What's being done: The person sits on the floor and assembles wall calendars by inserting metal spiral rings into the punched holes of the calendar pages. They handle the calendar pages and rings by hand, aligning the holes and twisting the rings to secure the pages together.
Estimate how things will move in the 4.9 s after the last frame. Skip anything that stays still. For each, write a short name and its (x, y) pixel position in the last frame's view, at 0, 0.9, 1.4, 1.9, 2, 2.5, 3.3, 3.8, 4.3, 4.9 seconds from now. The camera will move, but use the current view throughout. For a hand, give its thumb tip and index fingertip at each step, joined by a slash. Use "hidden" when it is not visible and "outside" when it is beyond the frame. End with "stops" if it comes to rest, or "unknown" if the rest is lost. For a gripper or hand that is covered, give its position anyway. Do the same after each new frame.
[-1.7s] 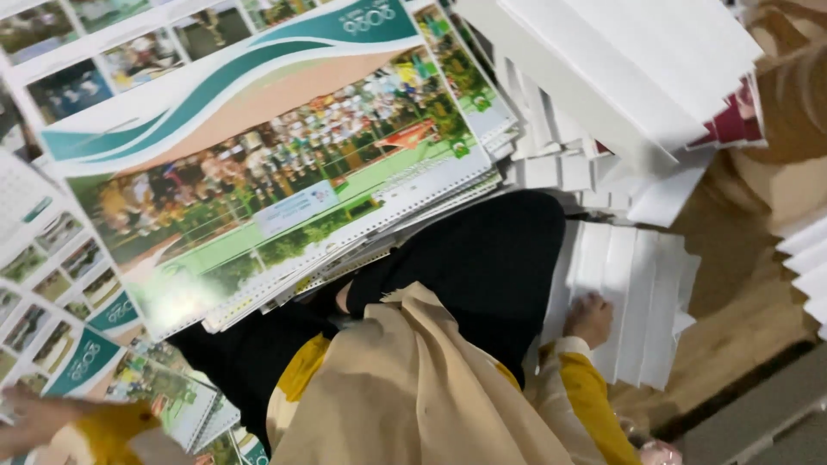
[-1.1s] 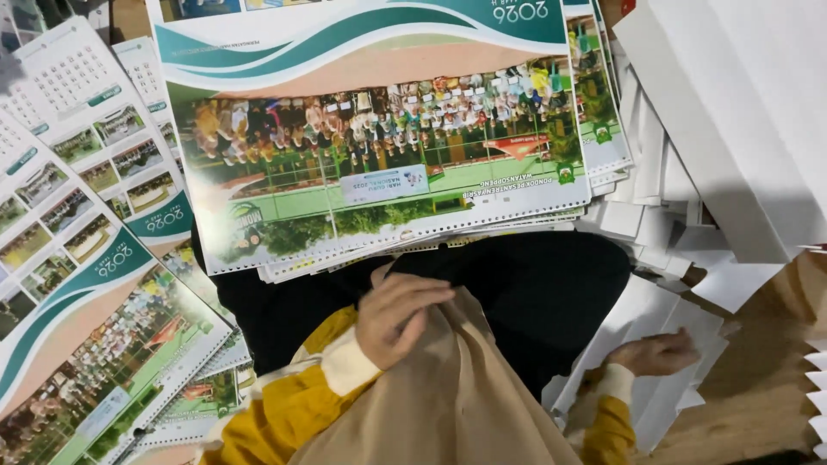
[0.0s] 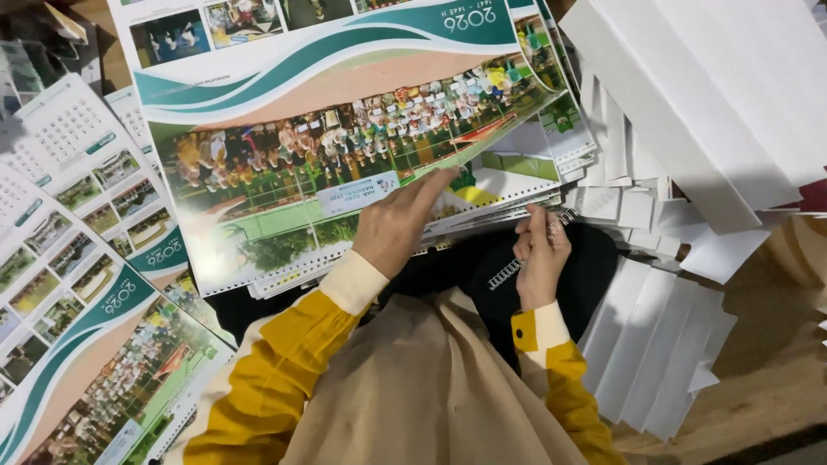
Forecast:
metal spiral binding ring: (531, 251) (528, 234) (538, 221) (526, 226) (525, 227) (527, 224) (517, 233) (517, 231) (516, 229) (518, 218)
left hand: (428, 197)/(453, 170) (457, 217)/(471, 188) (463, 206)/(469, 185) (462, 211)/(465, 189) (459, 200)/(464, 186) (464, 183)/(467, 172) (461, 181)/(469, 170) (443, 152)/(468, 141) (472, 204)/(482, 185) (486, 198)/(487, 174)
right hand: (539, 209)/(530, 207) (526, 192)/(532, 197) (534, 183)/(535, 190) (530, 189)/(530, 185) (527, 190)/(528, 186) (530, 189)/(530, 188) (521, 192)/(524, 192) (523, 192)/(521, 192) (522, 190)/(521, 192) (526, 180)/(528, 177)

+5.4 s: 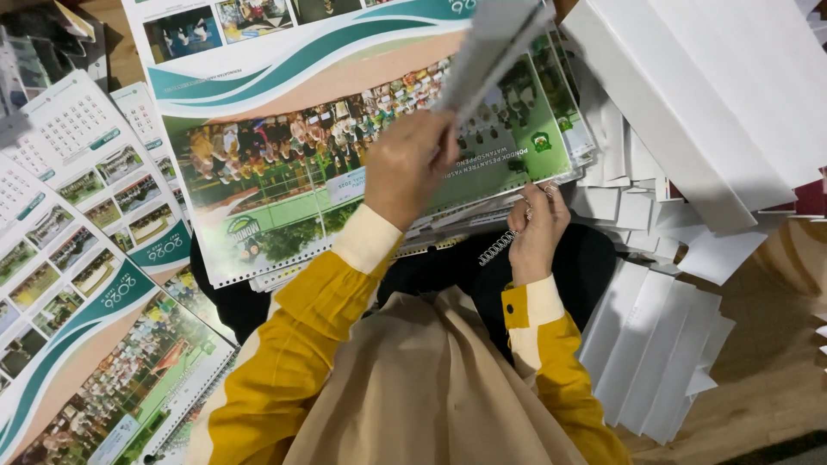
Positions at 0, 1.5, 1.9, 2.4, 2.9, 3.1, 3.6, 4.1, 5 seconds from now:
2026 wall calendar page set: (329, 93) (366, 96) (349, 85) (240, 72) (357, 118) (357, 116) (355, 109) (334, 111) (304, 44)
metal spiral binding ring: (519, 226) (522, 227) (547, 226) (614, 263) (643, 316) (629, 319) hidden hidden hidden
left hand: (450, 129)/(454, 127) (495, 204)/(508, 194) (437, 134)/(438, 134) (296, 76)/(298, 46) (468, 232)/(478, 219) (468, 235)/(480, 223) (279, 236)/(227, 197) (203, 308)/(219, 304) (61, 8)/outside
right hand: (527, 184)/(528, 186) (526, 178)/(530, 184) (559, 187)/(548, 167) (661, 221)/(651, 212) (641, 323)/(647, 326) (631, 329)/(632, 329) (686, 290)/(665, 287) (551, 213)/(552, 217) outside

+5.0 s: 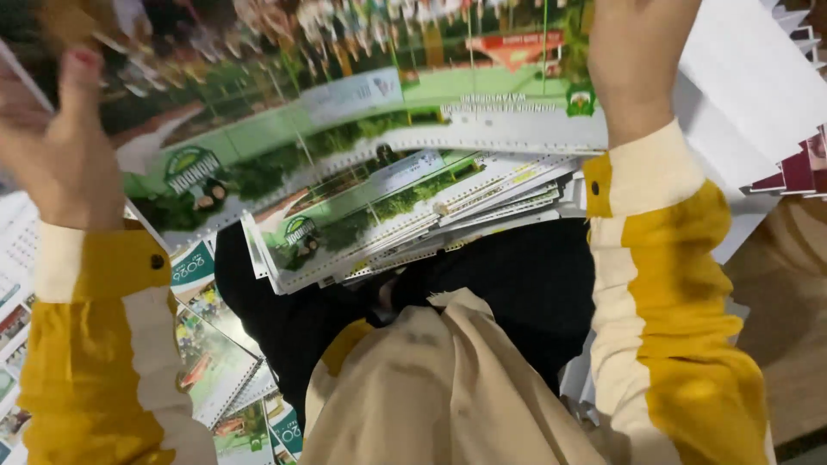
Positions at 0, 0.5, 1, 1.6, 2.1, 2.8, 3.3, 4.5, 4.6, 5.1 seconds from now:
2026 wall calendar page set: (336, 71) (357, 7) (334, 134) (391, 155) (394, 176) (383, 179) (390, 184) (380, 168) (385, 172) (387, 172)
left hand: (86, 53)/outside (170, 131)/(151, 104) (213, 244)/(177, 245) (255, 235)/(231, 215) (317, 273)/(238, 236) (469, 258)/(476, 233) (471, 260)/(478, 232) (472, 252)/(478, 233) stops
right hand: outside (547, 77)/(562, 50) (514, 173)/(535, 136) (581, 184)/(585, 165) (564, 209)/(577, 185) (569, 224)/(582, 209) (645, 267)/(644, 261) (590, 221)/(571, 222) (578, 214)/(568, 221) (571, 217)/(567, 222)

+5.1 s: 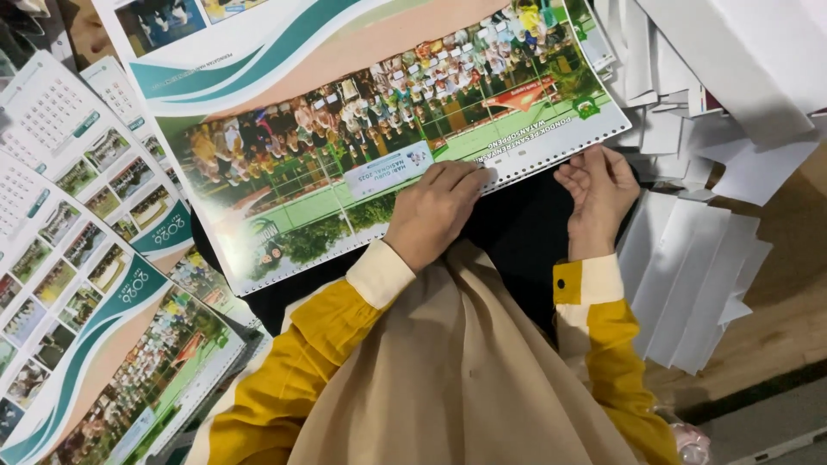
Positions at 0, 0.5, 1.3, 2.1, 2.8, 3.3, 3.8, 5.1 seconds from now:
2026 wall calendar page set: (368, 97) (365, 95) (363, 95) (360, 92) (324, 13) outside outside (367, 104)
left hand: (481, 188)/(483, 173) (481, 189)/(481, 177) (478, 188)/(481, 175) (475, 193)/(480, 182) (184, 221)/(204, 213) (136, 91)/(108, 56) outside (216, 231)/(161, 198)
right hand: (590, 147)/(586, 153) (580, 149)/(575, 159) (574, 150)/(576, 157) (577, 150)/(584, 151) (579, 41)/(592, 51) outside outside (591, 114)/(593, 81)

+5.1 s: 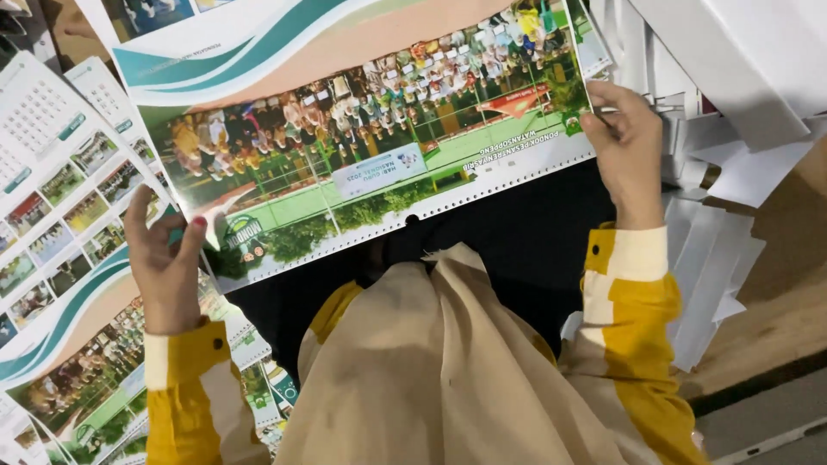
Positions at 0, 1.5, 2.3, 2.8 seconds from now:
2026 wall calendar page set: (355, 97) (364, 120) stops
metal spiral binding ring: hidden (621, 278) (550, 217) (519, 188)
left hand: (199, 222)/(144, 186) (413, 278)/(416, 251) (472, 267)/(466, 226) (464, 214)/(471, 213)
right hand: (584, 116)/(587, 82) (619, 269)/(619, 272) (555, 215)/(548, 198) (519, 188)/(513, 190)

